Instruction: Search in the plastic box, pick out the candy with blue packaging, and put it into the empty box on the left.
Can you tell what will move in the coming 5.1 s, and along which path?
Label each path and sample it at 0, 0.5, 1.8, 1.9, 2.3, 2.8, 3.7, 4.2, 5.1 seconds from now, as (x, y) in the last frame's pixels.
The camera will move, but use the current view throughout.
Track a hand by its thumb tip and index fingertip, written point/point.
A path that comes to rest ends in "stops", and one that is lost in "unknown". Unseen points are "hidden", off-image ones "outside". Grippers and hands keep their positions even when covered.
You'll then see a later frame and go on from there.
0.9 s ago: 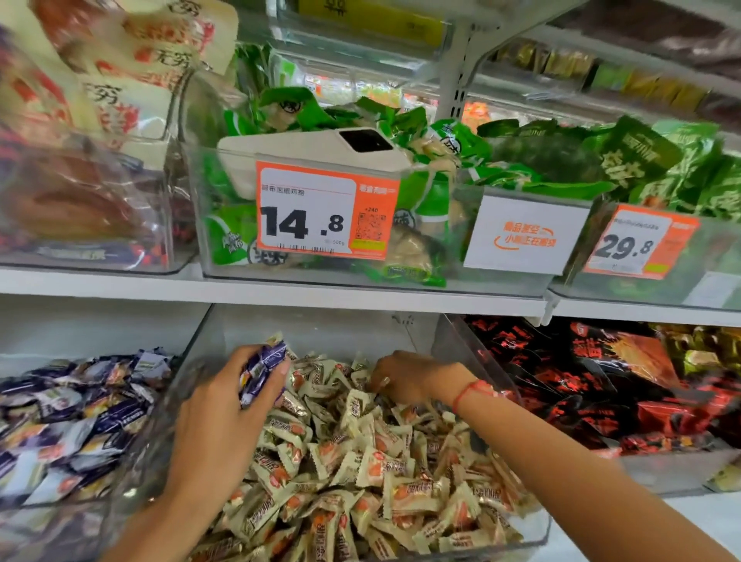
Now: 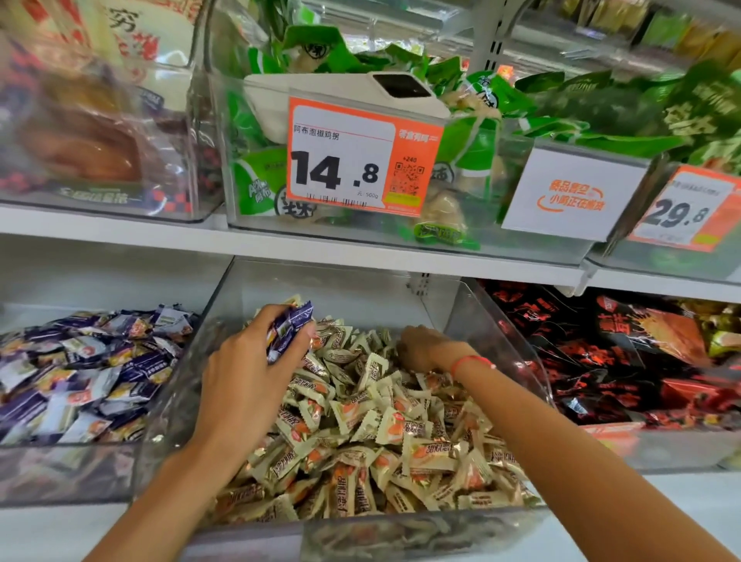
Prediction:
bunch of blue-wrapped candies: (288, 328) (289, 329) (282, 322) (286, 322) (251, 338) (242, 345) (55, 427) (22, 384) (50, 402)
left hand: (316, 326)/(301, 305) (316, 320)/(319, 319) (305, 306)/(310, 309) (306, 301)/(309, 308) (274, 307)/(282, 314) (263, 322)/(272, 322) (78, 388)/(105, 388) (34, 342)/(39, 335) (64, 365)/(83, 360)
right hand: (406, 354)/(401, 354) (341, 314)/(331, 313) (358, 352)/(362, 330) (325, 337)/(328, 321) (398, 395)/(372, 359) (381, 400)/(363, 353) (285, 418)/(267, 375) (229, 497)/(172, 489) (210, 502)/(171, 492)

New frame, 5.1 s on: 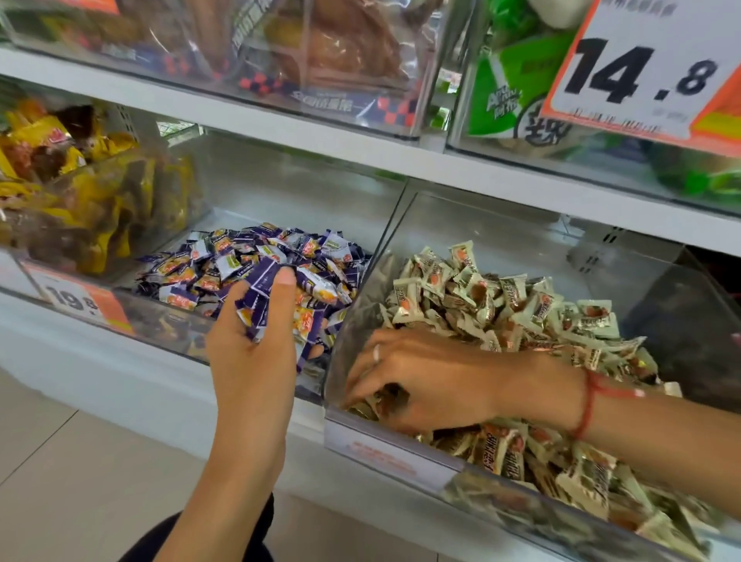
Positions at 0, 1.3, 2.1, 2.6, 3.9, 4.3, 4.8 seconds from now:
bunch of blue-wrapped candies: (266, 299) (250, 282) hidden hidden hidden hidden hidden
clear plastic bin of beige candies: (533, 371) (533, 371) (533, 371) (533, 371) (551, 398) (542, 386) (527, 340)
left hand: (281, 270)/(289, 268) (258, 241)/(287, 235) (303, 268)/(285, 223) (366, 306)/(367, 257) (454, 500)/(421, 454) (459, 481)/(442, 428) (461, 392)/(437, 368)
right hand: (366, 424)/(333, 402) (294, 268)/(291, 238) (314, 263)/(310, 258) (426, 444)/(366, 389) outside/(630, 520) (617, 555)/(626, 530) (608, 435)/(617, 423)

